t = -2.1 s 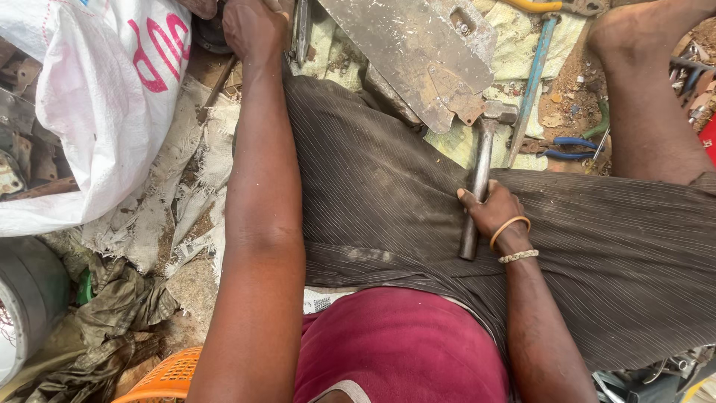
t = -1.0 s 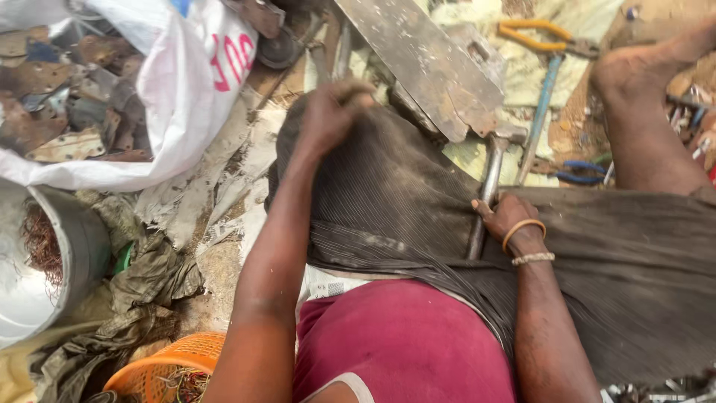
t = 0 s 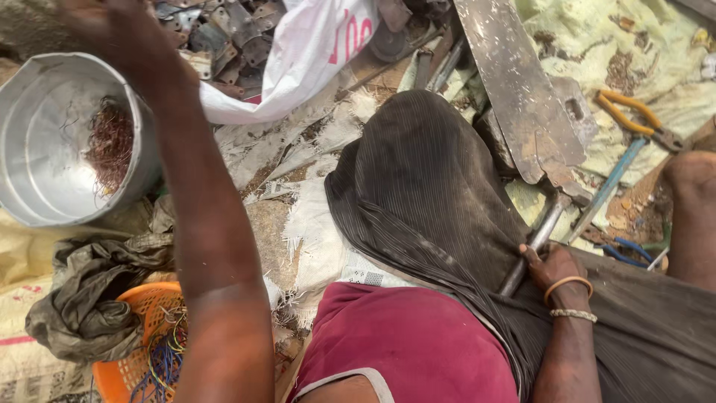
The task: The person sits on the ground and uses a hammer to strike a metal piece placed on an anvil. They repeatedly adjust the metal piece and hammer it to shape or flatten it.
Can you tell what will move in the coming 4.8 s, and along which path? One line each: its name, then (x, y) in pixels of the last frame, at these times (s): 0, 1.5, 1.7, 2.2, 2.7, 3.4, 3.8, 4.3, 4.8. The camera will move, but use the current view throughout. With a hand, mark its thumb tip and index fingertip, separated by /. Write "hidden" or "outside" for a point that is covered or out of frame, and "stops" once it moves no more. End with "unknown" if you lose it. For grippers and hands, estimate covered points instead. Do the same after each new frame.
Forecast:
steel hammer: (541, 233) (555, 232) (555, 232) (555, 232) (555, 232) (555, 232) (555, 232) (556, 225) (679, 192)
steel chisel with mushroomed head: (445, 67) (471, 38) (496, 9) (618, 48) (630, 61) (637, 64) (637, 66) (645, 70) (646, 72)
flat metal fan blade with riveted bracket: (517, 84) (651, 41) (636, 32) outside outside outside (599, 3) stops
left hand: outside (474, 27)/(475, 39) (504, 5)/(503, 10) (641, 57)/(636, 39) (642, 71)/(642, 55) (646, 75)/(648, 60) (644, 78)/(646, 62) (638, 87)/(660, 62) (635, 91)/(650, 74)
right hand: (518, 244)/(537, 255) (624, 129)/(655, 110) (600, 127)/(634, 109) (603, 120)/(633, 103) (603, 121)/(632, 106) (604, 120)/(631, 103) (602, 127)/(630, 109) (550, 209)/(586, 215) (662, 190)/(663, 197)

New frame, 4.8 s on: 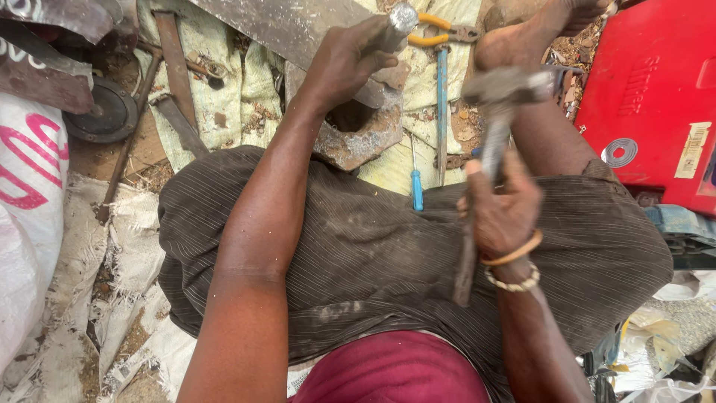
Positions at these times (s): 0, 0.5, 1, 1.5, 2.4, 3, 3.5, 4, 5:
steel hammer: (488, 162) (488, 104) (489, 100) (489, 108) (667, 158) (528, 77) (493, 198) (467, 171) (410, 231)
steel chisel with mushroomed head: (392, 31) (383, 52) (375, 48) (376, 55) (382, 27) (413, 40) (350, 18) (386, 79) (319, 12)
left hand: (396, 60)/(396, 36) (398, 59)/(398, 40) (402, 60)/(399, 46) (394, 57)/(393, 36) (391, 47)/(392, 35) (412, 64)/(407, 54) (357, 3)/(352, 1) (414, 98)/(386, 56) outside
right hand: (475, 167)/(478, 164) (474, 111)/(485, 89) (478, 121)/(491, 77) (467, 111)/(476, 98) (584, 153)/(583, 142) (463, 103)/(479, 86) (476, 194)/(469, 193) (449, 176)/(445, 174) (430, 106)/(436, 103)

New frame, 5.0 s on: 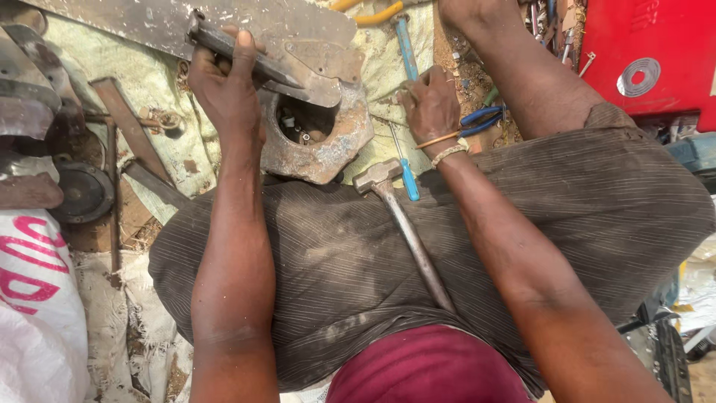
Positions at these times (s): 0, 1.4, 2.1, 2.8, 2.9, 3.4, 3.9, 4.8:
steel chisel with mushroomed head: (244, 56) (243, 42) (221, 37) (252, 61) (249, 54) (231, 51) (239, 58) (306, 48)
flat metal fan blade with riveted bracket: (185, 25) (185, 25) (185, 25) (185, 25) (185, 25) (271, 60) (215, 61) (233, 72)
left hand: (245, 40)/(238, 34) (246, 30)/(232, 21) (231, 29)/(218, 25) (264, 50)/(253, 50) (258, 45)/(239, 46) (235, 35)/(220, 26) (252, 42)/(248, 40) (332, 62)/(314, 34)
right hand: (401, 98)/(406, 92) (380, 46)/(377, 45) (370, 100)/(372, 114) (635, 258)/(646, 254) (609, 227)/(626, 219) (359, 103)/(351, 85) (346, 126)/(340, 106) (344, 127)/(336, 102)

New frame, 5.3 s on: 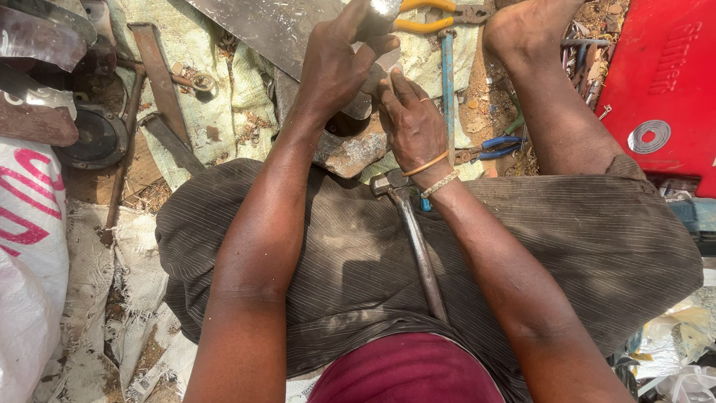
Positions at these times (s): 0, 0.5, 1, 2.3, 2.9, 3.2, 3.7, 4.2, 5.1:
steel hammer: (415, 238) (415, 238) (415, 238) (471, 103) (522, 128) (469, 218) (695, 228) (533, 141) (450, 225)
steel chisel with mushroomed head: (376, 20) (388, 25) (379, 30) (390, 27) (366, 51) (332, 12) (402, 33) (335, 10) (348, 19)
flat metal fan blade with riveted bracket: (280, 25) (286, 29) (286, 37) (277, 40) stops
left hand: (394, 39)/(387, 5) (398, 45)/(392, 15) (395, 41)/(392, 15) (401, 61)/(401, 47) (383, 47)/(377, 36) (348, 12)/(346, 16) (399, 58)/(405, 26) (354, 20)/(347, 20) (368, 21)/(357, 16)
right hand: (382, 108)/(383, 85) (375, 107)/(380, 86) (375, 103)/(380, 84) (464, 119)/(481, 86) (487, 134)/(494, 134) (454, 208)/(455, 216) (540, 161)/(546, 166) (494, 171)/(495, 182) (434, 219)/(435, 228)

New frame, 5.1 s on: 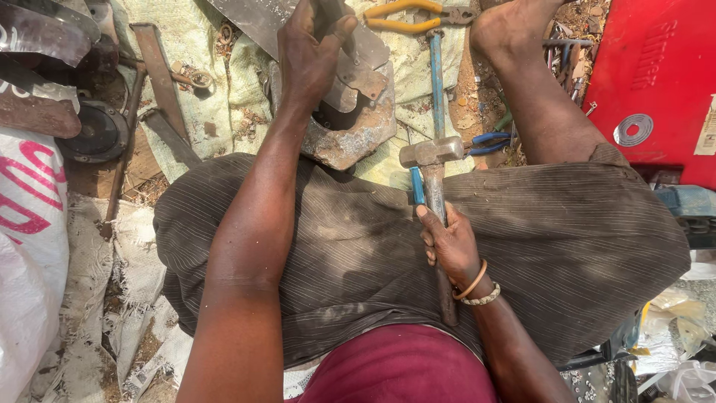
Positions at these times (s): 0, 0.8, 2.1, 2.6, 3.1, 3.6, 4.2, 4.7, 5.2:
steel hammer: (436, 213) (649, 141) (400, 237) (400, 237) (400, 237) (400, 232) (404, 230) (462, 192) (469, 61)
steel chisel with mushroomed head: (333, 19) (374, 24) (235, 37) (284, 13) (355, 15) (359, 22) (363, 20) (389, 31) (383, 16)
flat metal fan blade with riveted bracket: (268, 22) (268, 22) (297, 36) (339, 49) (285, 24) (296, 15) stops
left hand: (352, 20)/(342, 17) (386, 40)/(383, 15) outside/(232, 7) outside/(314, 13) (375, 34)/(372, 9) (378, 37)/(376, 12) (384, 37)/(384, 19) (399, 51)/(400, 24) (405, 46)/(402, 12)
right hand: (421, 208)/(423, 218) (601, 84)/(593, 88) (363, 101)/(359, 78) (371, 126)/(383, 84) (374, 147)/(390, 113) (388, 235)/(406, 203) (393, 222)/(384, 207) (453, 198)/(450, 187) (451, 100)/(469, 61)

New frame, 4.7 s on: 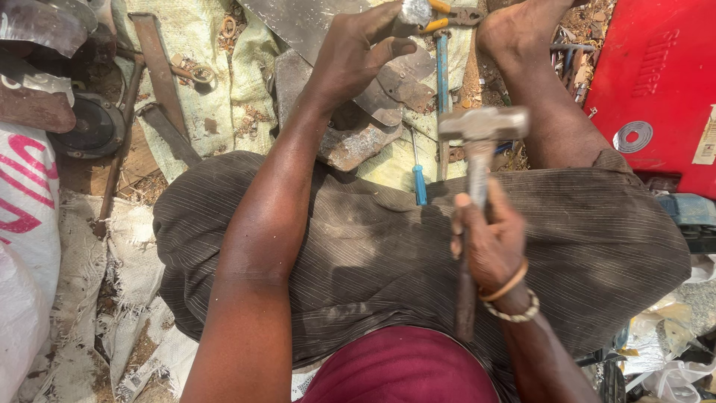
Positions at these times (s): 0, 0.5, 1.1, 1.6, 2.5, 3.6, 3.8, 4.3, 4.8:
steel hammer: (475, 196) (500, 67) (649, 126) (570, 85) (544, 204) (704, 173) (636, 95) (637, 70) (427, 232)
steel chisel with mushroomed head: (403, 21) (398, 5) (376, 8) (399, 14) outside (396, 6) (403, 4) outside outside
left hand: (413, 43)/(415, 14) (420, 38)/(419, 1) (399, 22)/outside (402, 40)/(408, 9) (385, 22)/(386, 6) (398, 40)/(406, 7) (403, 33)/outside (410, 32)/(400, 18) outside
right hand: (464, 199)/(460, 187) (472, 103)/(493, 62) (600, 149)/(616, 132) (488, 75)/(506, 63) (509, 211)/(509, 221) (515, 51)/(533, 51) (485, 45)/(502, 41) (461, 51)/(477, 47) (401, 229)/(403, 219)

